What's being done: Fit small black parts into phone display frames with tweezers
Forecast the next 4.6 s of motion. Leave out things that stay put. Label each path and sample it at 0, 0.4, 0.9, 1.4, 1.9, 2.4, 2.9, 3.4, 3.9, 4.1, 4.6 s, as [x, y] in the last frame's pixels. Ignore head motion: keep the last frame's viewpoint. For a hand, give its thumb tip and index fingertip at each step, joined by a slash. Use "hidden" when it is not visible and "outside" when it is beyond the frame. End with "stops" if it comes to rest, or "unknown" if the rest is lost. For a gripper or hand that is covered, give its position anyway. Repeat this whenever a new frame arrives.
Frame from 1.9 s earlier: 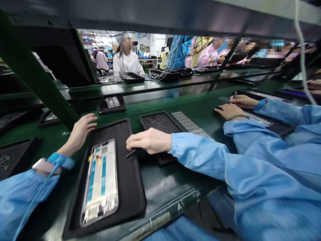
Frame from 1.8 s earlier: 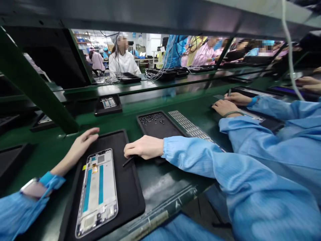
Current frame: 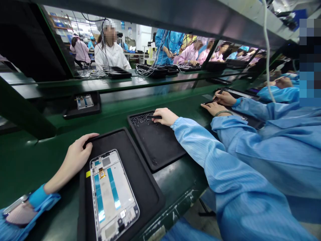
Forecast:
black tweezers: [157, 117] [134, 116] [113, 150] [113, 132] [114, 135] [112, 148] [117, 141] [108, 150] [108, 153] [107, 156] [107, 144]
small black part: hidden [127, 123] [101, 141] [99, 138] [104, 138] [101, 155] [108, 150] [100, 159] [100, 160] [101, 160] [103, 159]
left hand: [92, 142]/[98, 135] [97, 138]/[100, 137] [101, 141]/[106, 140] [100, 139]/[103, 140] [102, 141]/[108, 140] [100, 157]/[104, 158] [93, 165]/[98, 153] [93, 165]/[99, 160] stops
right hand: [155, 121]/[152, 121] [133, 121]/[131, 121] [107, 139]/[101, 141] [98, 138]/[98, 141] [107, 140]/[107, 139] [105, 154]/[104, 155] [109, 149]/[111, 150] [105, 155]/[105, 157] [108, 157]/[105, 157] [108, 159]/[106, 158] [106, 154]/[107, 156]

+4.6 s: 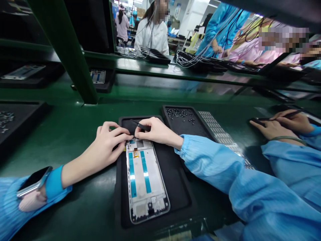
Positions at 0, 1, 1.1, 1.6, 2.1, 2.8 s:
black tweezers: [140, 126] [140, 123] [139, 123] [139, 124] [139, 122] [146, 119]
left hand: [125, 140]/[132, 138] [127, 140]/[132, 139] [128, 140]/[132, 140] [133, 136]/[132, 138] [134, 139]/[132, 143] [127, 143]/[132, 142]
right hand: [138, 135]/[137, 137] [138, 136]/[135, 136] [138, 136]/[135, 136] [139, 136]/[135, 136] [137, 135]/[136, 136] [130, 129]/[138, 127]

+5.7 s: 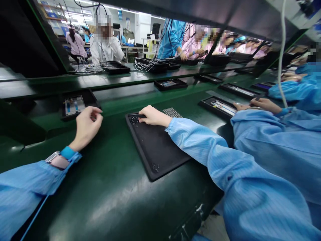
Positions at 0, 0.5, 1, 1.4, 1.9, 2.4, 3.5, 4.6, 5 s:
black tweezers: [142, 116] [132, 112] [135, 115] [138, 116] [128, 118] [139, 116] [131, 114] [138, 117] [138, 119]
left hand: [97, 118]/[97, 113] [124, 127]/[130, 123] [123, 127]/[132, 127] [122, 129]/[129, 128] [121, 126]/[130, 126] [120, 127]/[129, 128] [123, 126]/[132, 126] stops
right hand: [141, 121]/[140, 121] [129, 124]/[128, 125] unknown

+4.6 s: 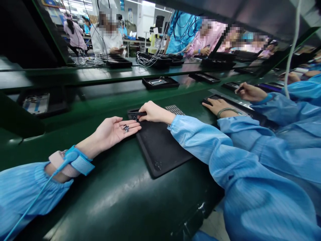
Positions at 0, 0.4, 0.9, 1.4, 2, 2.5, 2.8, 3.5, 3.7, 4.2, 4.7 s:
black tweezers: [139, 113] [139, 114] [141, 113] [140, 113] [142, 112] [139, 111] [133, 112] [136, 110] [133, 104] [132, 108] [139, 111]
right hand: [140, 120]/[138, 119] [141, 119]/[142, 119] [140, 119]/[139, 118] [140, 120]/[139, 119] [143, 120]/[141, 119] [139, 118]/[138, 117] [130, 119]/[128, 121] [138, 120]/[138, 120] [132, 120]/[131, 119] [133, 120]/[129, 120] [141, 120]/[137, 119]

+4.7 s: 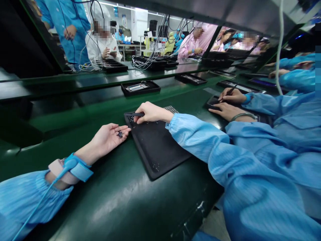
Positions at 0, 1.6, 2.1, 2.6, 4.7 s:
black tweezers: [136, 114] [148, 119] [151, 119] [136, 126] outside
right hand: [139, 123]/[135, 122] [145, 124]/[144, 126] [148, 123]/[149, 122] [128, 133]/[136, 133] outside

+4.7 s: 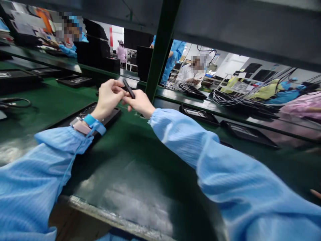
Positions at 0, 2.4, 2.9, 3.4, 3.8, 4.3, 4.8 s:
black tweezers: [128, 89] hidden [262, 182] [264, 170] [252, 207] [201, 175] [263, 167]
black foam tray: [199, 115] [199, 115] [199, 115] [199, 115] [199, 115] [199, 115] [178, 108]
phone display frame: [196, 113] [196, 113] [196, 113] [196, 113] [196, 113] [196, 113] [173, 105]
left hand: [121, 94]/[121, 88] [100, 105]/[98, 106] unknown

